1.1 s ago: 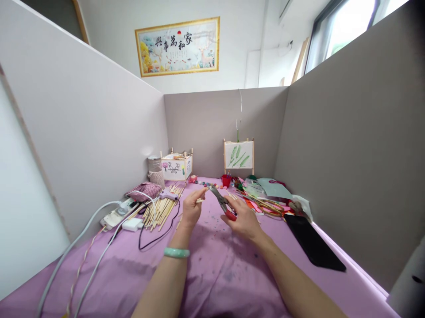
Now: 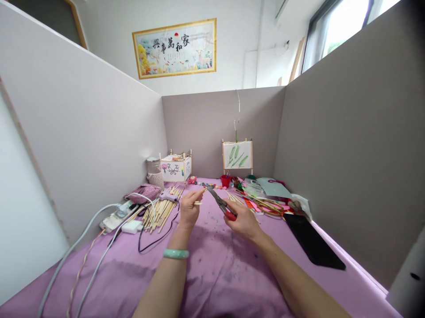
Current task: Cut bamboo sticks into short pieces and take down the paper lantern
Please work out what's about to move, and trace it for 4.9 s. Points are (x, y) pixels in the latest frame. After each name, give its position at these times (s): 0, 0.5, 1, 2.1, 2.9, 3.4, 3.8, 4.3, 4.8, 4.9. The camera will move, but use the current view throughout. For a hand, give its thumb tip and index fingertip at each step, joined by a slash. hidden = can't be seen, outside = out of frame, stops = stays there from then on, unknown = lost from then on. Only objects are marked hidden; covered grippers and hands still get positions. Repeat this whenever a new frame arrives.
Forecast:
red-handled pruning shears: (222, 204) (224, 216) (219, 229) stops
short bamboo stick: (199, 194) (198, 192) (190, 204) (215, 202) (221, 192) (203, 200) (202, 202) (210, 197) stops
bamboo stick offcut: hidden hidden hidden (238, 199) (225, 187) (234, 184) (260, 203) hidden hidden hidden
left hand: (199, 198)/(206, 190) (201, 193)/(204, 190) (182, 187)/(184, 191) (204, 194)/(203, 194) (217, 205)/(218, 207) (205, 199)/(207, 202) (203, 199)/(204, 202) (210, 204)/(212, 207) (207, 207)/(209, 210) (207, 206)/(208, 209)
right hand: (228, 217)/(220, 202) (224, 226)/(228, 210) (220, 214)/(220, 206) (230, 198)/(230, 199) (216, 198)/(213, 203) (238, 193)/(238, 193) (269, 205)/(268, 204) (235, 197)/(233, 196) (218, 223)/(225, 224) (217, 225)/(223, 224)

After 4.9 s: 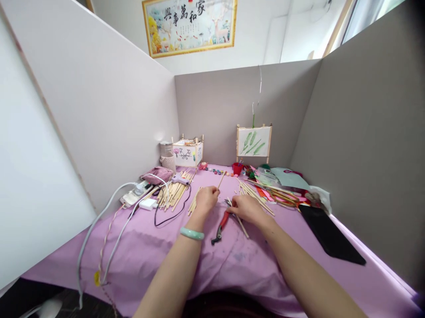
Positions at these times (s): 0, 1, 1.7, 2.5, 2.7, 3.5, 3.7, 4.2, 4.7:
long bamboo stick: hidden hidden hidden (221, 170) (223, 173) (225, 179) (226, 180) (223, 182) (220, 181)
short bamboo stick: (220, 182) (231, 190) (228, 195) (231, 191) (233, 189) (228, 189) (227, 190) (225, 192) (222, 195)
short bamboo stick: hidden (232, 191) (234, 194) (238, 189) (241, 188) (234, 189) (233, 190) (230, 190) (241, 180)
left hand: (219, 191)/(219, 194) (195, 193)/(198, 192) unknown
right hand: (229, 209)/(234, 209) (228, 190)/(228, 193) (226, 195)/(231, 200) (229, 190)/(228, 194) (229, 190)/(229, 193) (224, 193)/(224, 196) (224, 192)/(225, 197) (222, 193)/(223, 198) (233, 183)/(230, 184)

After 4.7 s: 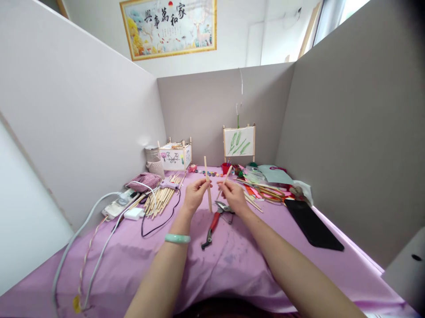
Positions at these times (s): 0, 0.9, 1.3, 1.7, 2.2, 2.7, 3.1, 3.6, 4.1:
red-handled pruning shears: (220, 213) (221, 212) (220, 180) (224, 184) (219, 175) (224, 184) (246, 176) (240, 178) (239, 178)
long bamboo stick: (208, 184) (205, 185) (202, 181) (215, 180) (210, 175) (218, 178) (209, 182) (205, 183) (215, 182)
short bamboo stick: (224, 182) (235, 200) stops
left hand: (210, 182)/(211, 182) (205, 181)/(206, 182) (205, 181)/(204, 188) (222, 183)/(215, 193) (216, 176)/(220, 181) (216, 175)/(222, 183) (214, 179)/(216, 182) (214, 181)/(211, 183) (221, 182)/(220, 184)
right hand: (220, 185)/(218, 186) (236, 213)/(235, 212) (231, 186)/(233, 185) (230, 184)/(226, 186) (220, 190)/(225, 175) (218, 199)/(217, 179) (235, 186)/(237, 181) (230, 187)/(233, 180) (230, 189)/(232, 180)

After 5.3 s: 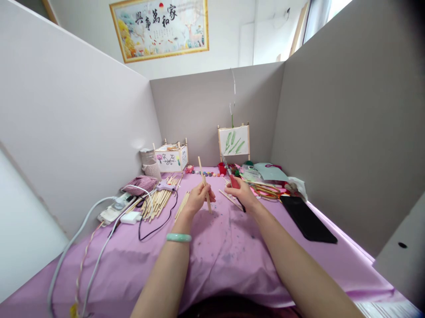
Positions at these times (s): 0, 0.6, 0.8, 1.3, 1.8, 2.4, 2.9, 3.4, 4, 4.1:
red-handled pruning shears: hidden (230, 179) (238, 180) (238, 182) (236, 182) (232, 183) (231, 183) (232, 185) (240, 175) (234, 180)
long bamboo stick: (205, 185) (209, 184) (209, 185) (208, 185) (208, 185) (209, 185) (209, 185) (209, 185) (213, 156) (223, 158)
short bamboo stick: (209, 201) (211, 200) (210, 200) (208, 200) (209, 200) (209, 199) (209, 199) (209, 199) (195, 198) (196, 210)
left hand: (212, 184)/(211, 191) (216, 190)/(216, 191) (215, 190)/(216, 191) (214, 190)/(215, 190) (214, 191)/(216, 191) (215, 192)/(216, 191) (215, 192)/(217, 192) (216, 193)/(217, 192) (192, 200)/(193, 197) (196, 191)/(195, 192)

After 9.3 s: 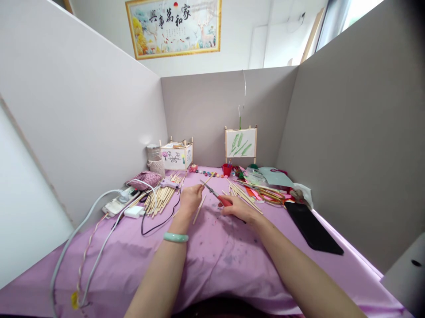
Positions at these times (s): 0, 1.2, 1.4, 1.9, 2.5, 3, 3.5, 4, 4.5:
left hand: (203, 187)/(204, 191) (200, 184)/(200, 183) stops

